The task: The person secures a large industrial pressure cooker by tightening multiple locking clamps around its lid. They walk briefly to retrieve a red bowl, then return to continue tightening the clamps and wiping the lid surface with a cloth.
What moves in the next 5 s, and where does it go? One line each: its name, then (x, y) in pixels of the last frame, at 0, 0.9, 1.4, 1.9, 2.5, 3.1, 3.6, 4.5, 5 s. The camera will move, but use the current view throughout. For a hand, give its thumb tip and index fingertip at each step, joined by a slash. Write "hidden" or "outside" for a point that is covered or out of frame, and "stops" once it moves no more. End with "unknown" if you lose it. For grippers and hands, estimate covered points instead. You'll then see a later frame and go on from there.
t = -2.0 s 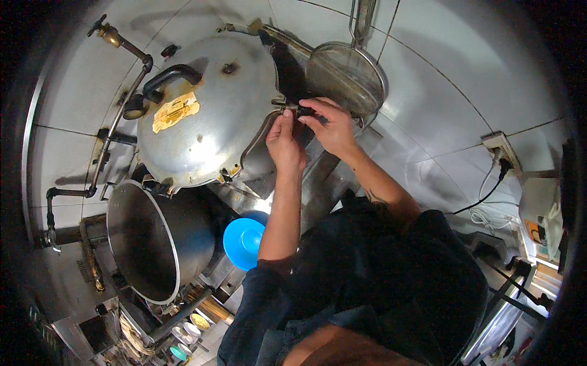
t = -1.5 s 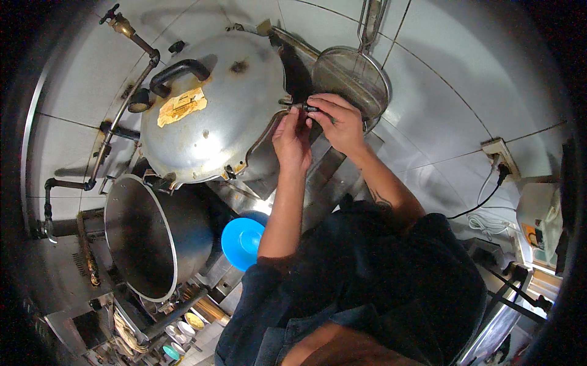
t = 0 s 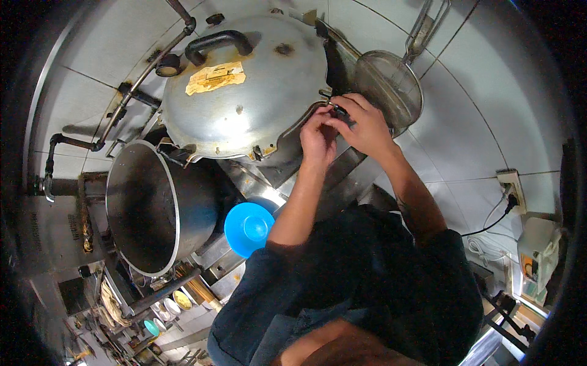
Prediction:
black clamp knob: (340, 112) (338, 99) (345, 92) (340, 96) (345, 107) (360, 119) (329, 140) hidden hidden
black clamp knob: (276, 12) (276, 12) (276, 12) (276, 12) (276, 12) (276, 12) (260, 11) (232, 12) (233, 12)
left hand: (324, 116)/(329, 109) (318, 101)/(331, 106) (330, 92)/(338, 98) (324, 94)/(338, 101) (323, 94)/(335, 102) (326, 98)/(332, 97) (325, 146)/(328, 139) (297, 106)/(296, 91) (300, 115)/(298, 88)
right hand: (337, 113)/(342, 96) (342, 85)/(336, 94) (337, 94)/(342, 96) (338, 103)/(333, 90) (340, 117)/(340, 100) (353, 123)/(359, 112) (331, 133)/(321, 116) (219, 17)/(243, 7) (232, 19)/(242, 8)

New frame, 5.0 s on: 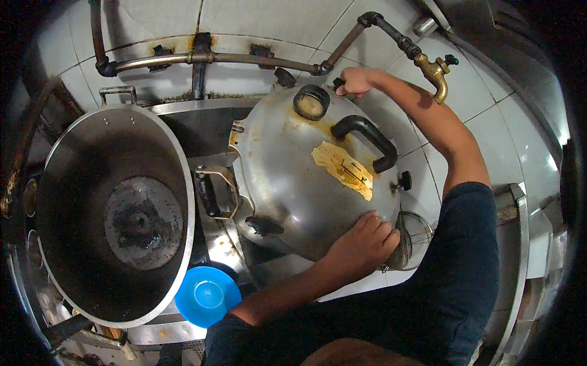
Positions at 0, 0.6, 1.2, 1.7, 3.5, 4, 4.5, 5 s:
right hand: (338, 93)/(352, 93) (344, 86)/(348, 88) (348, 92)/(334, 84) (336, 87)/(341, 90) (285, 83)/(299, 81) (294, 82)/(281, 74) (278, 77)/(291, 73) (405, 119)/(390, 106)

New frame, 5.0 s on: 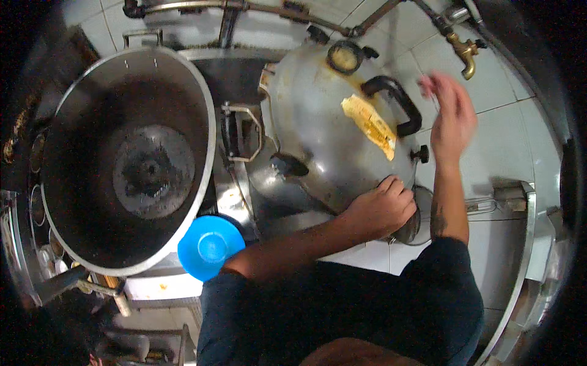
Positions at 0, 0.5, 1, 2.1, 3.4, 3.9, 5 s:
black clamp knob: (289, 166) (289, 166) (289, 166) (304, 161) (258, 137) stops
left hand: (402, 218)/(404, 207) (396, 224)/(403, 211) (393, 206)/(394, 201) (413, 206)/(411, 202) (403, 186)/(402, 179) (395, 205)/(400, 204) (392, 215)/(404, 209)
right hand: (438, 90)/(425, 78) (435, 218)/(405, 179) (351, 158)/(356, 139) (322, 161)/(314, 128) (419, 144)/(426, 153) (416, 145)/(418, 160) (417, 167)/(424, 150)

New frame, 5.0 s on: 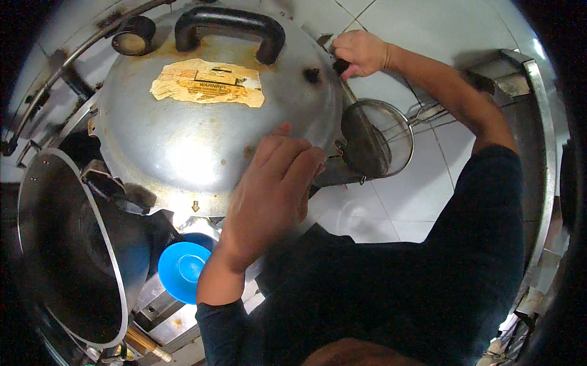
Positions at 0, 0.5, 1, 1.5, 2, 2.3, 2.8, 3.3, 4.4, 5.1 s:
black clamp knob: hidden hidden hidden hidden hidden (319, 204) (304, 183) (324, 169) (340, 129) (334, 124)
left hand: (309, 170)/(320, 156) (309, 172)/(321, 152) (308, 160)/(314, 153) (301, 163)/(314, 156) (246, 134)/(242, 120) (315, 201)/(305, 188) (312, 186)/(305, 169) (329, 179)/(318, 160) (323, 134)/(321, 136) (323, 136)/(325, 138)
right hand: (345, 79)/(345, 54) (333, 67)/(352, 60) (323, 61)/(347, 64) (329, 61)/(348, 64) (366, 77)/(350, 80) (327, 206)/(323, 188) (328, 146)/(317, 131) (332, 181)/(327, 161) (353, 126)/(342, 115) (339, 133)/(339, 117)

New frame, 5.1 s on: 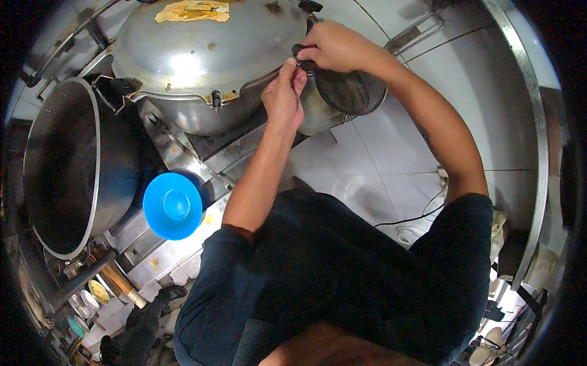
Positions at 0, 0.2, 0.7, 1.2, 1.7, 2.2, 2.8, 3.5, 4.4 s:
black clamp knob: (302, 52) (301, 55) (302, 55) (301, 54) (307, 60) (306, 57) (315, 57) (311, 56) (299, 52)
right hand: (306, 58)/(308, 48) (288, 52)/(300, 40) (294, 51)/(307, 51) (312, 54)/(306, 47) (308, 63)/(314, 56) (319, 59)/(312, 51) (315, 52)/(325, 58) (324, 57)/(320, 48) (318, 53)/(318, 49)

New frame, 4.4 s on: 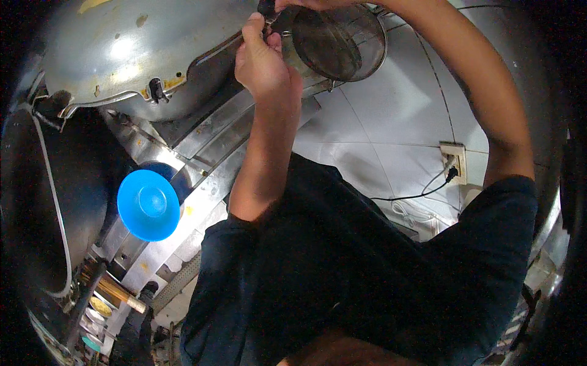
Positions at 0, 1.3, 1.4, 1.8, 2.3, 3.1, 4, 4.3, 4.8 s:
black clamp knob: (267, 7) outside outside (187, 32) (156, 53) (153, 77) (153, 75) (142, 104) (163, 81)
left hand: (252, 18)/(263, 26) (180, 102)/(172, 97) (183, 103)/(176, 99) (172, 95)/(162, 99) (171, 85)/(160, 92) (173, 85)/(160, 87) (142, 73)/(156, 79) stops
right hand: (294, 7)/(294, 2) outside outside (186, 38)/(179, 22) (169, 50)/(155, 38) (152, 79)/(168, 60) (164, 71)/(175, 51) (137, 105)/(141, 80) (148, 85)/(154, 63)

